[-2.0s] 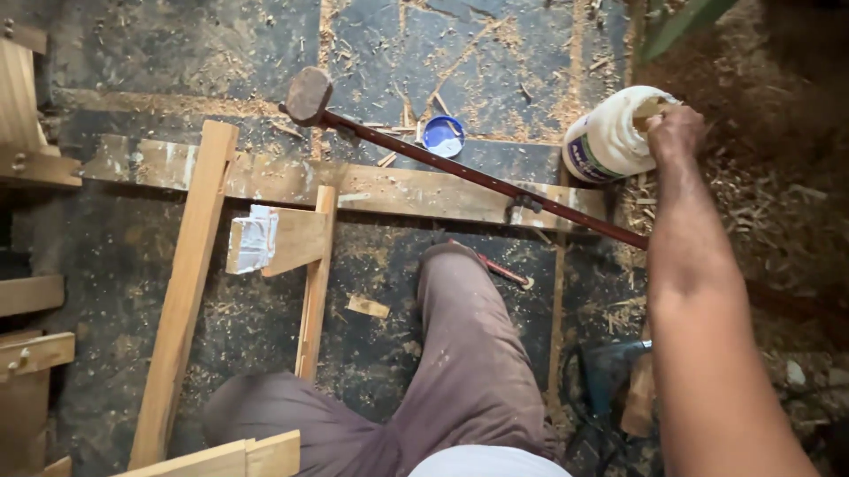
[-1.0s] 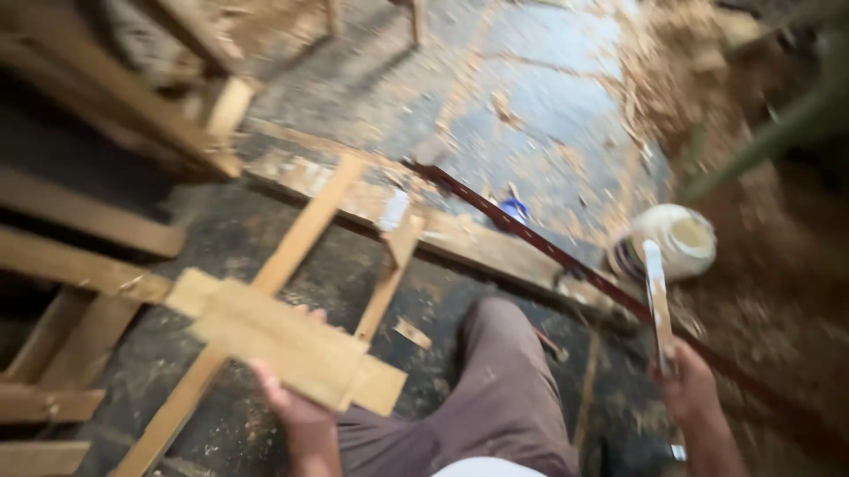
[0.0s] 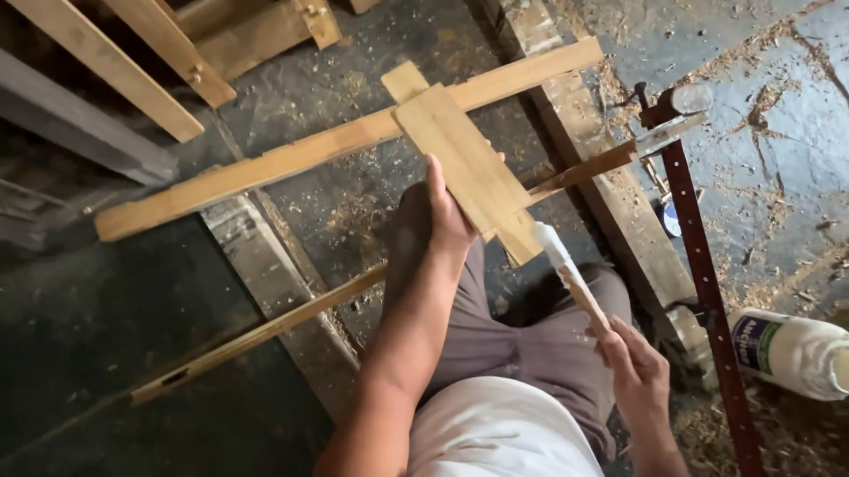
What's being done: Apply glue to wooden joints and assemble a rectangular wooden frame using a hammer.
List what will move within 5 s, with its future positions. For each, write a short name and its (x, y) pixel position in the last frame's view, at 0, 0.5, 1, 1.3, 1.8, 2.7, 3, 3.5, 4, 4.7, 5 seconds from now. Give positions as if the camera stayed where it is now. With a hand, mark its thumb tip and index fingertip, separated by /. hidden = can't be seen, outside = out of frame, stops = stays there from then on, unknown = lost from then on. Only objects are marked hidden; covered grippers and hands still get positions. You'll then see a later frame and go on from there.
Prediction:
flat wooden glue spreader stick: (574, 282) (564, 260) (532, 227) (558, 274) (572, 241) (596, 302) (588, 243) (568, 240) (601, 292) (569, 220) (572, 256)
left hand: (424, 160)/(470, 139) (429, 161)/(474, 142) (426, 164)/(465, 145) (426, 165)/(458, 147) stops
right hand: (608, 337)/(604, 316) (592, 316)/(596, 296) (548, 291)/(558, 269) (566, 329)/(575, 310) (581, 298)/(569, 290) (604, 350)/(586, 340) (573, 303)/(599, 272) (548, 291)/(569, 267) (587, 337)/(595, 319) (546, 278)/(561, 252) (561, 311)/(568, 290)

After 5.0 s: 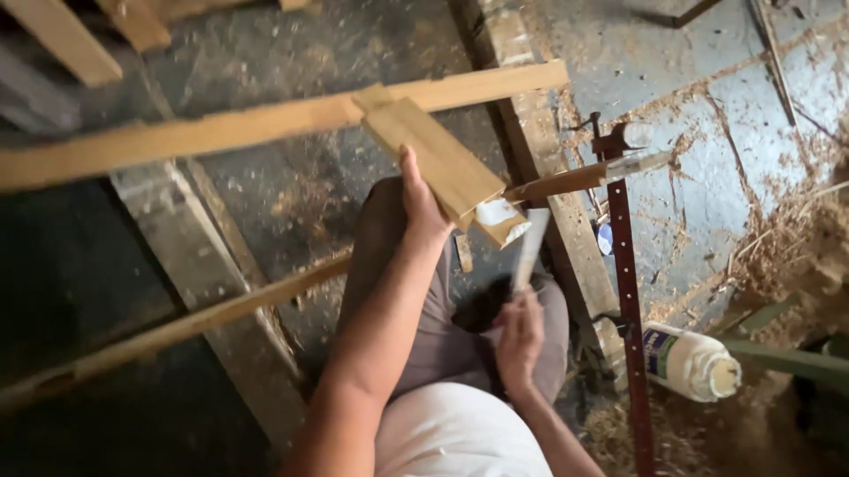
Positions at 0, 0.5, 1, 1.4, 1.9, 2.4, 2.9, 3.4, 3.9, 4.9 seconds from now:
short wooden rail with tenons: (436, 160) (436, 157) (439, 162) (437, 159) (438, 160) (443, 144) (447, 144) (444, 143) (447, 145) (452, 152)
flat wooden glue spreader stick: (528, 256) (527, 221) (523, 288) (558, 262) (523, 281) (540, 283) (525, 262) (506, 271) (512, 270) (501, 277)
left hand: (401, 149)/(431, 135) (406, 149)/(433, 137) (411, 148)/(436, 135) (407, 147)/(435, 135) (408, 146)/(436, 135) (417, 140)/(450, 126) (428, 143)/(447, 132) (427, 144)/(444, 132) (427, 145)/(443, 134) (431, 147)/(453, 136)
right hand: (511, 306)/(520, 287) (501, 279)/(517, 259) (516, 336)/(524, 320) (533, 301)/(536, 297) (510, 320)/(510, 311) (558, 334)/(565, 316) (541, 317)/(545, 302) (526, 323)/(527, 310) (531, 326)/(534, 311) (519, 327)/(523, 310)

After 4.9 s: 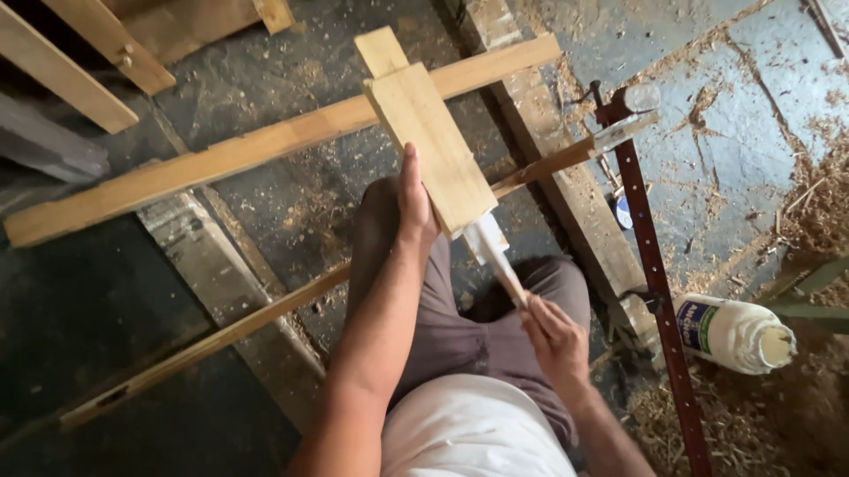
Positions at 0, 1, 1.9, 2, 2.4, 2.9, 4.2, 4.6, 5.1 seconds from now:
short wooden rail with tenons: (431, 148) (463, 157) (439, 151) (431, 157) (425, 165) (428, 167) (463, 163) (464, 165) (449, 150)
flat wooden glue spreader stick: (501, 265) (524, 277) (504, 277) (492, 275) (469, 270) (464, 270) (524, 268) (527, 291) (542, 306)
left hand: (407, 148)/(433, 132) (439, 150)/(460, 147) (430, 149)/(457, 150) (432, 160)/(455, 149) (430, 160)/(455, 148) (431, 159)/(461, 150) (444, 155)/(469, 162) (441, 152)/(469, 163) (421, 146)/(464, 148)
right hand: (525, 313)/(528, 295) (563, 332)/(567, 309) (533, 326)/(525, 308) (517, 324)/(509, 308) (495, 307)/(502, 286) (499, 305)/(497, 286) (573, 302)/(569, 284) (580, 320)/(570, 298) (587, 342)/(579, 322)

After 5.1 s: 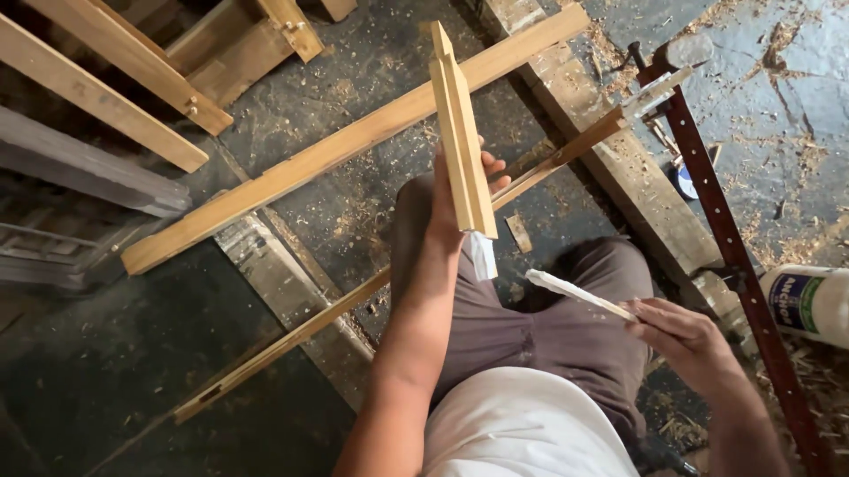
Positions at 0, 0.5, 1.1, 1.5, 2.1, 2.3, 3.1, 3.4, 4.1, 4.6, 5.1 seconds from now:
short wooden rail with tenons: (463, 148) (468, 155) (471, 155) (477, 149) (487, 157) (482, 159) (485, 159) (487, 171) (492, 172) (469, 152) (451, 149)
flat wooden glue spreader stick: (584, 297) (540, 270) (516, 270) (599, 270) (554, 255) (532, 265) (589, 281) (542, 238) (548, 222) (628, 227) (561, 259)
left hand: (434, 149)/(480, 143) (430, 152)/(481, 132) (432, 152)/(486, 135) (436, 149)/(492, 130) (465, 150)/(481, 136) (461, 151)/(482, 140) (463, 151)/(488, 150) (467, 158)/(493, 161) (475, 161)/(500, 163) (440, 158)/(478, 134) (407, 157)/(445, 130)
right hand: (637, 333)/(628, 311) (579, 310)/(570, 292) (571, 308)/(564, 286) (629, 321)/(620, 301) (574, 307)/(568, 286) (555, 312)/(555, 292) (614, 329)/(622, 309) (581, 275)/(587, 260) (578, 258)/(585, 249) (640, 285)/(643, 266) (596, 312)/(597, 296)

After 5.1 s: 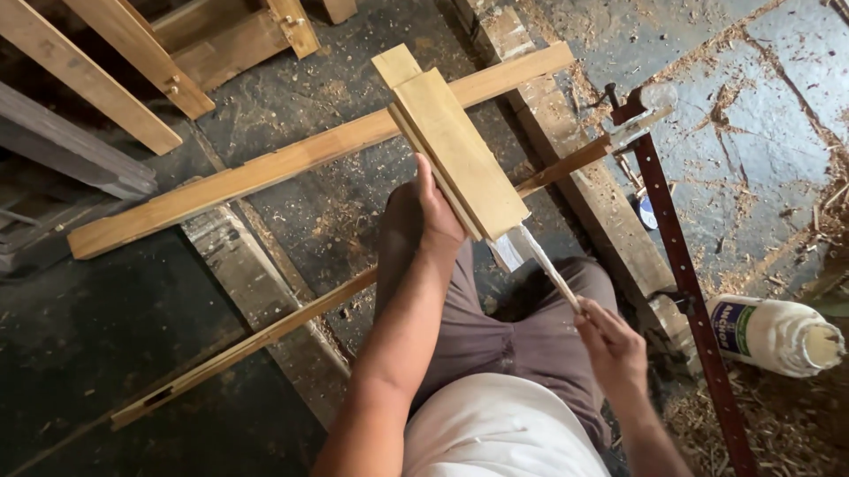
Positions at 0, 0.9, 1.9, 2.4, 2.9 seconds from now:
short wooden rail with tenons: (458, 155) (457, 160) (462, 159) (475, 175) (468, 171)
flat wooden glue spreader stick: (550, 270) (522, 303) (584, 312) (594, 295) (581, 301)
left hand: (416, 158)/(452, 138) (434, 159)/(461, 143) (466, 167)/(442, 145) (474, 165)/(466, 155) (466, 162)/(455, 153)
right hand: (581, 322)/(582, 307) (574, 343)/(568, 328) (623, 372)/(625, 352) (626, 354)/(632, 333) (611, 352)/(609, 331)

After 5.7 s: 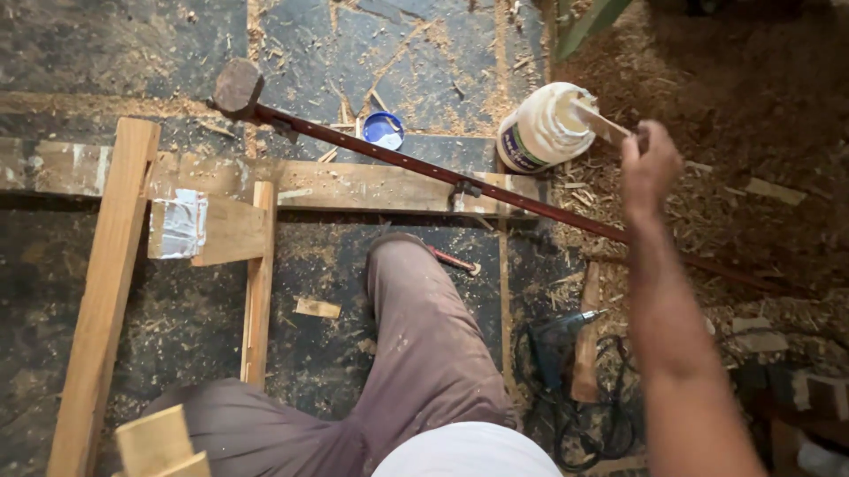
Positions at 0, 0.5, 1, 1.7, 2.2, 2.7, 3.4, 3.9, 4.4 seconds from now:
short wooden rail with tenons: hidden hidden (195, 446) outside outside outside outside outside outside
flat wooden glue spreader stick: (605, 127) (589, 115) (590, 180) (373, 362) (261, 426) (271, 414) (228, 435) (301, 404) (259, 398)
right hand: (631, 139)/(640, 126) (589, 117)/(594, 106) (601, 214)/(599, 204) (429, 364)/(409, 362) (338, 434)/(307, 428) (344, 426)/(324, 421) (302, 438)/(271, 433) (363, 418)/(338, 411) (325, 408)/(302, 403)

